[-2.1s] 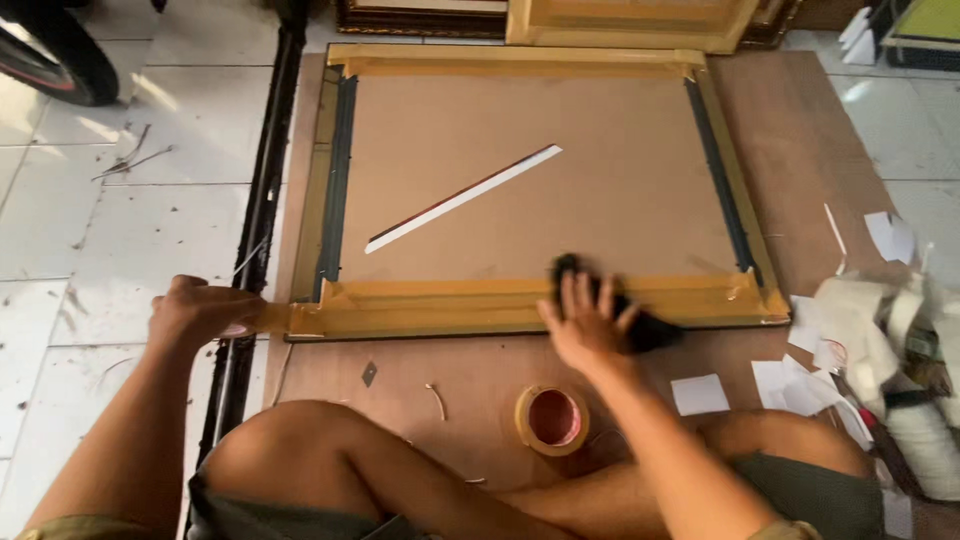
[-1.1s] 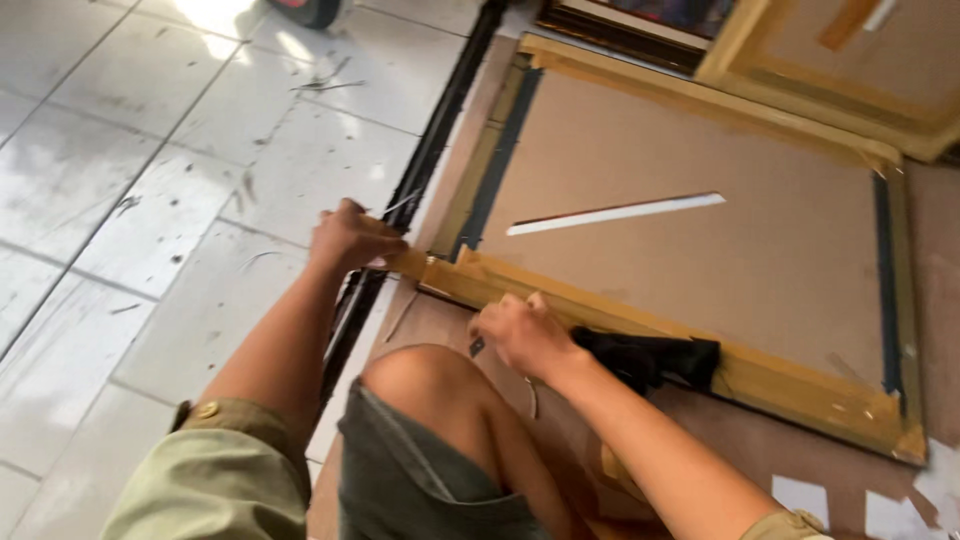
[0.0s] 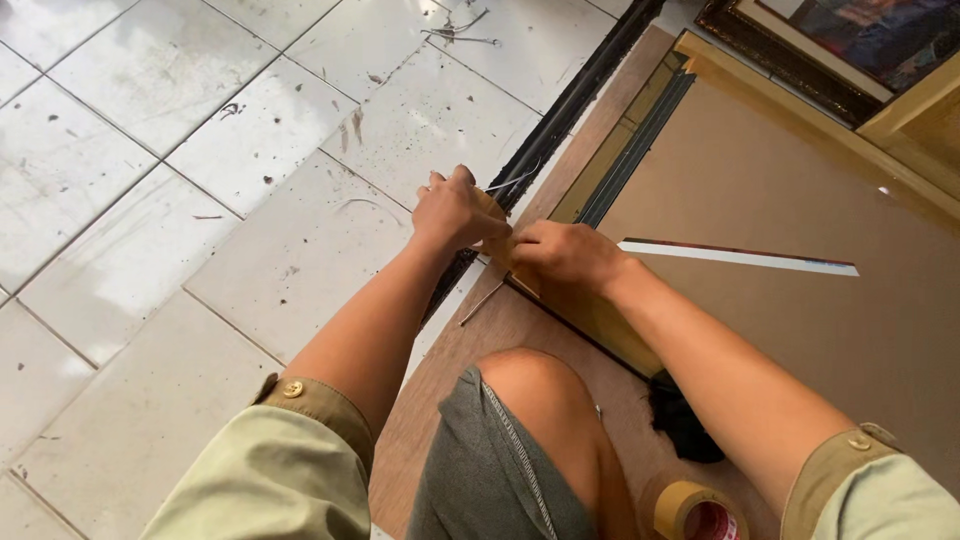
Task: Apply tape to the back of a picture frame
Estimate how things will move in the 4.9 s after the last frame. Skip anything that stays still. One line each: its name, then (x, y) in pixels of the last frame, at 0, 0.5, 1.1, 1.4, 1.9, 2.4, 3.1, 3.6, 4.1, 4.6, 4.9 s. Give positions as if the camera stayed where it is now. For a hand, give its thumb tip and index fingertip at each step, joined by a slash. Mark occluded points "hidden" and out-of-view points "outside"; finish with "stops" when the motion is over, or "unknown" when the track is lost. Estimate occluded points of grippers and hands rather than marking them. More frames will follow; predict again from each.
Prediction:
glossy brown tape roll: (477, 213) (475, 209) (487, 220) (660, 290) (823, 463) (724, 473) (620, 484) stops
light tan tape roll: (696, 513) (696, 513) (696, 513) (696, 513) (696, 513) (696, 513) (804, 447) (734, 479) (663, 333) (556, 270) (534, 272)
small razor blade: hidden (541, 229) (653, 367) (716, 445) outside stops
left hand: (519, 234)/(470, 188) (516, 228)/(467, 187) (527, 222)/(481, 214) (722, 317)/(683, 326) (856, 512)/(846, 511) outside/(674, 478) (888, 436)/(905, 473) (862, 517)/(800, 529) (702, 405)/(759, 354) (634, 300)/(612, 286) (612, 310)/(579, 274)
right hand: (520, 254)/(514, 259) (568, 224)/(558, 225) (701, 488)/(696, 485) (801, 512)/(790, 504) outside/(920, 499) (775, 520)/(803, 488) outside/(761, 535) (795, 527)/(834, 517) outside outside outside

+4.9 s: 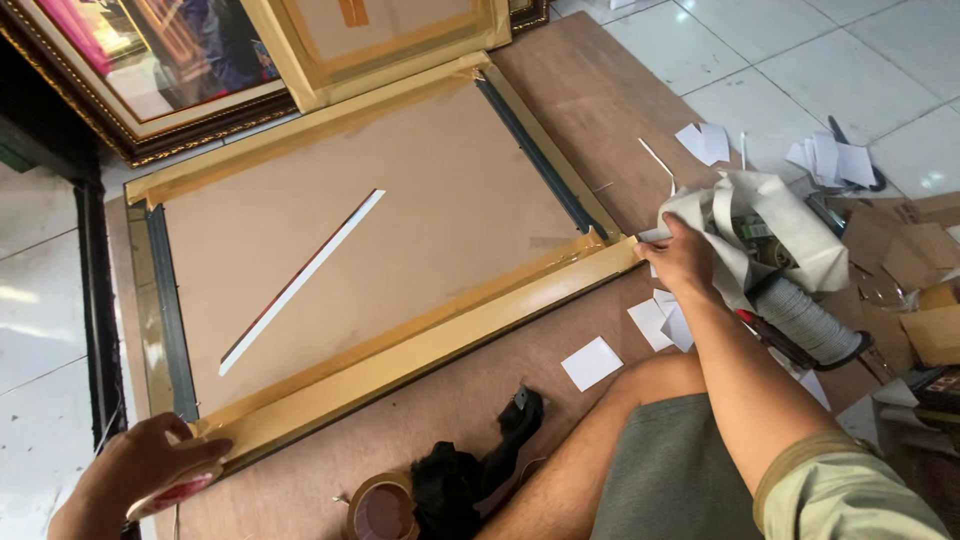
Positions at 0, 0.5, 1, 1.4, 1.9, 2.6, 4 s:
black cloth: (468, 472) (468, 472) (468, 472) (468, 472) (468, 472) (482, 419) (640, 267)
light tan tape roll: (173, 480) (179, 484) (184, 481) (181, 487) (187, 486) (211, 472) (208, 474)
left hand: (224, 444)/(189, 447) (231, 447)/(191, 445) (237, 443)/(196, 453) (237, 447)/(199, 459) (247, 450)/(189, 451) (241, 461)/(201, 445) (230, 462)/(201, 447)
right hand: (637, 248)/(665, 216) (634, 248)/(653, 217) (633, 251)/(654, 220) (633, 244)/(640, 243) (626, 272)/(627, 255) (471, 462)/(440, 422) (637, 263)/(648, 258)

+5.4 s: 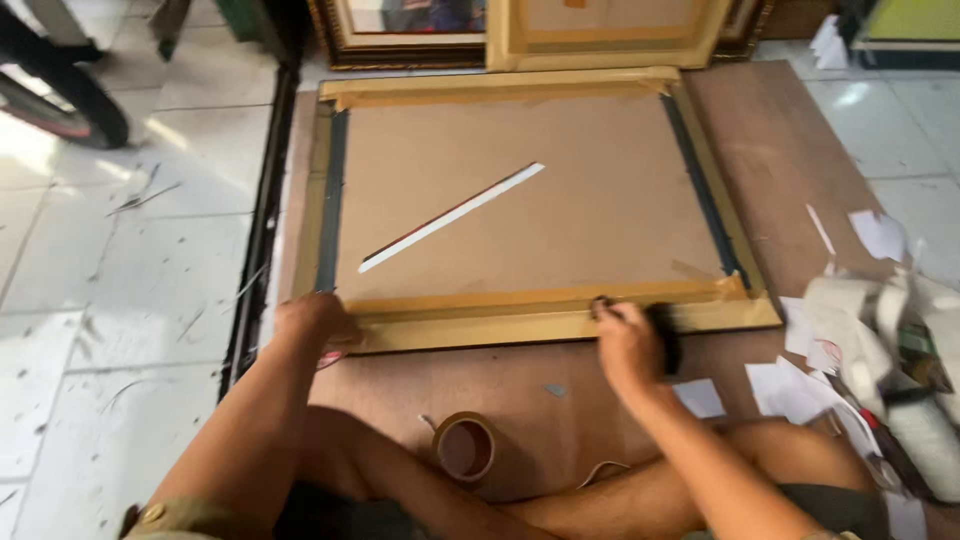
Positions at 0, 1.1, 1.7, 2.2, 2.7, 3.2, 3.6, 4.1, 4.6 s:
black cloth: (654, 333) (372, 325) (334, 315) (351, 311) (394, 307) (626, 340) (590, 333) stops
light tan tape roll: (324, 348) (205, 345) (202, 355) (198, 355) (210, 359) (230, 359) (217, 345) (209, 348) (231, 338)
small razor blade: (555, 390) (555, 390) (555, 390) (555, 390) (555, 390) (555, 390) (560, 388) (426, 361) (259, 328)
left hand: (367, 337)/(331, 323) (272, 340)/(252, 311) (269, 343)/(246, 314) (278, 346)/(247, 317) (275, 344)/(245, 325) (278, 347)/(248, 333) (277, 342)/(286, 313) (265, 341)/(254, 323) (272, 337)/(259, 325)
right hand: (602, 317)/(605, 307) (330, 354)/(305, 338) (306, 360)/(276, 356) (316, 353)/(285, 346) (385, 336)/(352, 326) (544, 326)/(559, 329) (562, 406)/(564, 386) (543, 396)/(542, 383) (282, 338)/(277, 336)

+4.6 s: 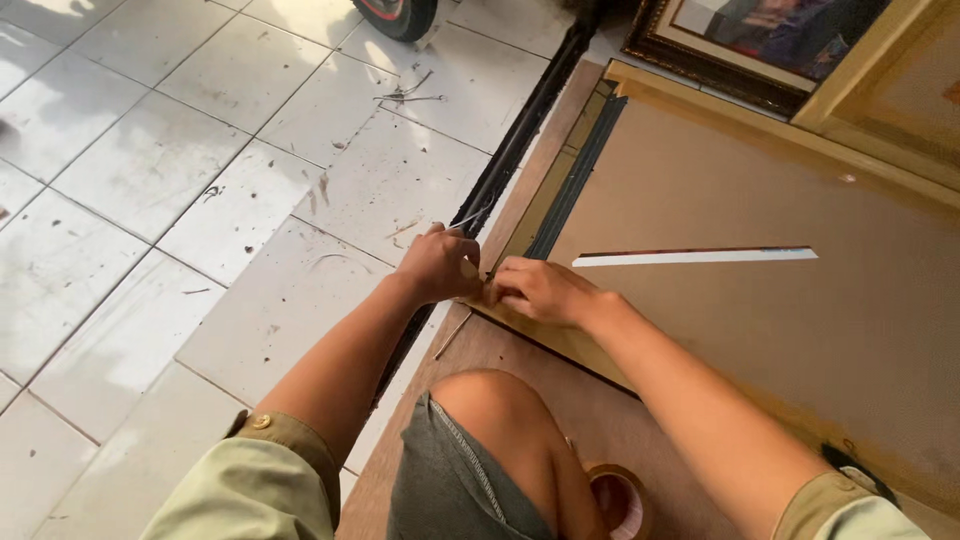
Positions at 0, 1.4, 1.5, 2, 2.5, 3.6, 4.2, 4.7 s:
black cloth: (852, 468) (852, 468) (880, 511) outside hidden outside (842, 452) outside
glossy brown tape roll: (615, 503) (615, 503) (615, 503) (620, 484) outside (675, 324) (688, 362) (820, 237)
light tan tape roll: (447, 267) (398, 277) (390, 289) (563, 301) outside (564, 276) (580, 318) (722, 246)
left hand: (480, 286)/(472, 268) (417, 276)/(399, 265) (407, 286)/(386, 279) (666, 398)/(697, 413) outside (681, 320)/(640, 298) (674, 364)/(646, 337) (845, 232)/(778, 237)
right hand: (507, 300)/(502, 295) (730, 391)/(738, 389) (781, 497)/(783, 495) (664, 519)/(677, 517) unknown

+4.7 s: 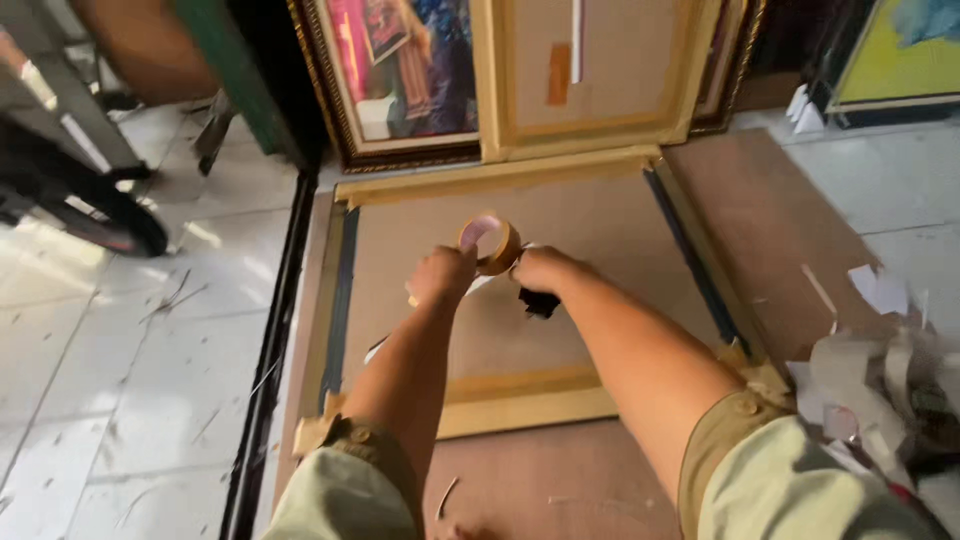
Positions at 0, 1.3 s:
glossy brown tape roll: (489, 245) outside

